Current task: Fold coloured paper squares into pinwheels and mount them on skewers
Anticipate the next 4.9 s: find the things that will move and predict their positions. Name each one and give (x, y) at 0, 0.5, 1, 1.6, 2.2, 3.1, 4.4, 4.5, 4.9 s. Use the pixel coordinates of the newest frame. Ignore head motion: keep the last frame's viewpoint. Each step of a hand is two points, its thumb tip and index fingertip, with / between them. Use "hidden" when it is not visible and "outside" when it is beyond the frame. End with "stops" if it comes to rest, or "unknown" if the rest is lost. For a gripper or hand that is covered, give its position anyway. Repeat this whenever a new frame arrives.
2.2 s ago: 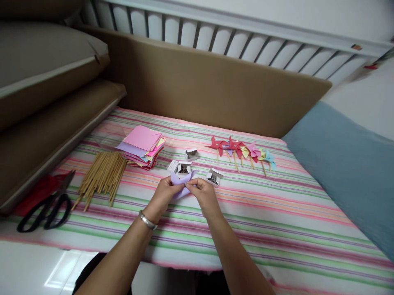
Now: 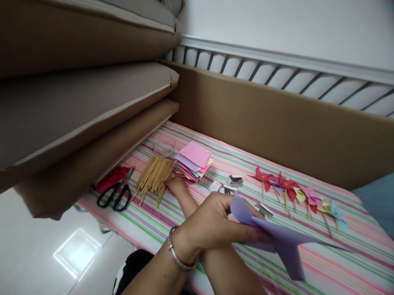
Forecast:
purple paper pinwheel: (274, 235) (260, 222) (268, 226) (269, 222) (274, 225) (277, 226) (268, 217) (267, 214) (265, 215)
wooden skewer: hidden (207, 247) (272, 222) (259, 214) (266, 216) (267, 216) hidden hidden hidden
left hand: (274, 243)/(266, 228) (250, 221)/(242, 214) (248, 221)/(245, 219) (245, 215)/(245, 215) (244, 215)/(245, 213) (243, 214)/(245, 213) (242, 210)/(236, 204) (240, 209)/(235, 198) (239, 210)/(234, 201)

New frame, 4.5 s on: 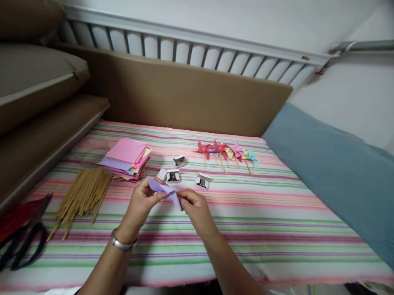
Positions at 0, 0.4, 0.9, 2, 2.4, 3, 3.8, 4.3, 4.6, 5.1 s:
purple paper pinwheel: (167, 193) (169, 193) (154, 181) (253, 153) (245, 150) stops
wooden skewer: hidden hidden (174, 197) (250, 171) (246, 163) (248, 169) stops
pink paper square (pinwheel): (126, 150) (126, 150) (126, 150) (126, 150) (126, 150) (126, 150) (126, 150) (126, 150) (121, 151) (137, 158)
left hand: (166, 193)/(162, 184) (167, 193)/(164, 186) (154, 182)/(151, 177) (179, 201)/(177, 195) (180, 200)/(180, 195) (163, 189)/(166, 188) (109, 183)/(112, 179) (102, 179)/(105, 175) (101, 178)/(105, 175) (103, 170)/(130, 169)
right hand: (178, 198)/(172, 197) (177, 199)/(171, 196) (177, 204)/(176, 205) (250, 169)/(253, 168) (247, 165)/(250, 164) (206, 193)/(204, 190) (141, 180)/(137, 179) (120, 163)/(124, 153) (122, 160)/(124, 157) (145, 166)/(135, 160)

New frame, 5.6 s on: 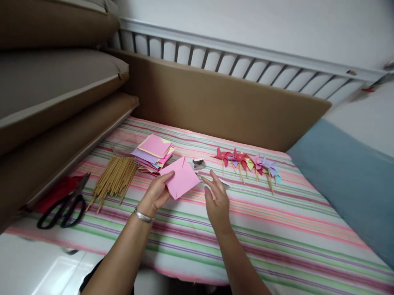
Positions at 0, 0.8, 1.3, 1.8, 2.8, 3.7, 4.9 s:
pink paper square (pinwheel): (180, 178) (183, 177) (193, 181) (196, 182) (196, 192) (180, 180) (193, 190)
left hand: (175, 173)/(179, 169) (178, 174)/(184, 171) (190, 181)/(191, 180) (201, 189)/(199, 182) (198, 196)/(194, 187) (181, 180)/(179, 180) (191, 196)/(187, 197)
right hand: (207, 189)/(201, 179) (187, 197)/(181, 194) (196, 190)/(195, 191) (199, 187)/(198, 189) (197, 194)/(203, 176) (190, 200)/(184, 195) (194, 195)/(196, 182)

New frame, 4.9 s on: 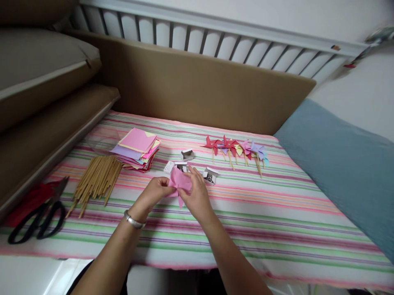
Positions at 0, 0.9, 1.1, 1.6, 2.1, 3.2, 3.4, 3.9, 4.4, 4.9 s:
pink paper square (pinwheel): (180, 183) (184, 185) (187, 182) (172, 176) (168, 177) (178, 184) (179, 184) (181, 193) (185, 186) (172, 180)
left hand: (178, 189)/(174, 190) (181, 184)/(179, 173) (184, 183)/(185, 181) (171, 175)/(170, 174) (167, 174)/(166, 172) (179, 185)/(177, 186) (180, 188)/(178, 188) (181, 196)/(177, 198) (185, 186)/(186, 182) (174, 179)/(173, 177)
right hand: (181, 188)/(182, 174) (186, 184)/(191, 165) (188, 179)/(194, 167) (187, 180)/(190, 168) (178, 190)/(172, 189) (181, 184)/(179, 186) (181, 185)/(180, 187) (184, 194)/(179, 176) (187, 181)/(192, 167) (185, 182)/(188, 169)

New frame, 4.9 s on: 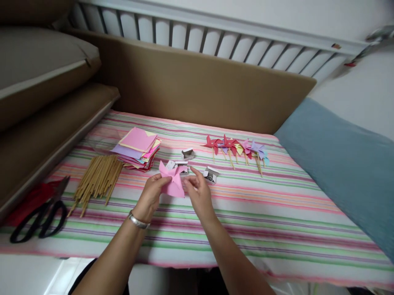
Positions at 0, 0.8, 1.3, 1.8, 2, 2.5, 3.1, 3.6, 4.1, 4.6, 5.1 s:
pink paper square (pinwheel): (173, 179) (165, 177) (175, 182) (177, 184) (177, 185) (177, 185) (161, 173) (160, 173) (159, 174) (165, 174) (175, 179)
left hand: (174, 178)/(174, 176) (166, 175)/(164, 173) (176, 183)/(175, 182) (179, 185)/(178, 185) (180, 186)/(177, 187) (181, 187)/(179, 188) (163, 175)/(162, 173) (161, 175)/(162, 172) (161, 175)/(161, 172) (167, 177)/(168, 175) (179, 181)/(179, 178)
right hand: (185, 181)/(189, 168) (178, 191)/(173, 188) (180, 187)/(178, 188) (181, 186)/(178, 189) (181, 186)/(179, 189) (182, 187)/(180, 188) (188, 175)/(185, 175) unknown

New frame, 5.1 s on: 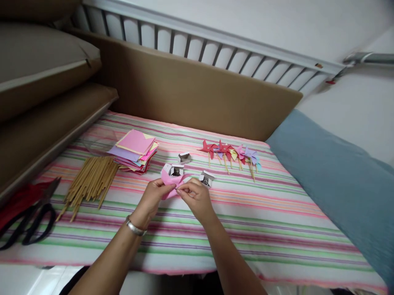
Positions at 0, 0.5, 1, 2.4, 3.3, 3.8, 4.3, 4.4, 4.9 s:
pink paper square (pinwheel): (172, 183) (172, 184) (175, 186) (176, 187) (154, 196) (149, 186) (142, 171) (150, 177) (185, 195)
wooden skewer: hidden hidden hidden hidden hidden (147, 225) (160, 200) (165, 194) (184, 186)
left hand: (177, 185)/(177, 181) (177, 187)/(178, 183) (179, 188)/(180, 184) (180, 189)/(181, 184) (151, 199)/(156, 195) (146, 187)/(145, 187) (143, 174)/(143, 167) (152, 178)/(152, 174) (184, 195)/(184, 195)
right hand: (178, 190)/(177, 191) (178, 190)/(177, 191) (180, 189)/(180, 190) (180, 189)/(183, 189) (148, 198)/(147, 170) (146, 204)/(152, 203) (167, 203)/(166, 203) (169, 198)/(169, 199) (188, 185)/(185, 185)

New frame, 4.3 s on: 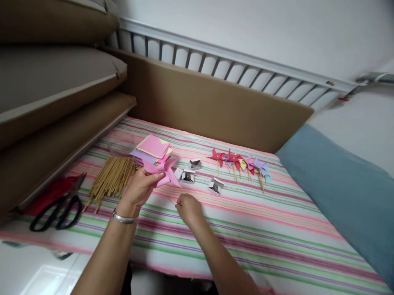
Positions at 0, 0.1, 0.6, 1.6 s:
pink paper square (pinwheel): (164, 172) (170, 178) (200, 197) (200, 196)
wooden skewer: (173, 202) (177, 197) (199, 189) (197, 188)
left hand: (166, 174)/(165, 168) (173, 179)/(171, 175) (199, 197)/(200, 197) (197, 193)/(198, 192)
right hand: (179, 205)/(178, 205) (182, 201)/(181, 202) (203, 189)/(200, 189) (199, 191)/(198, 191)

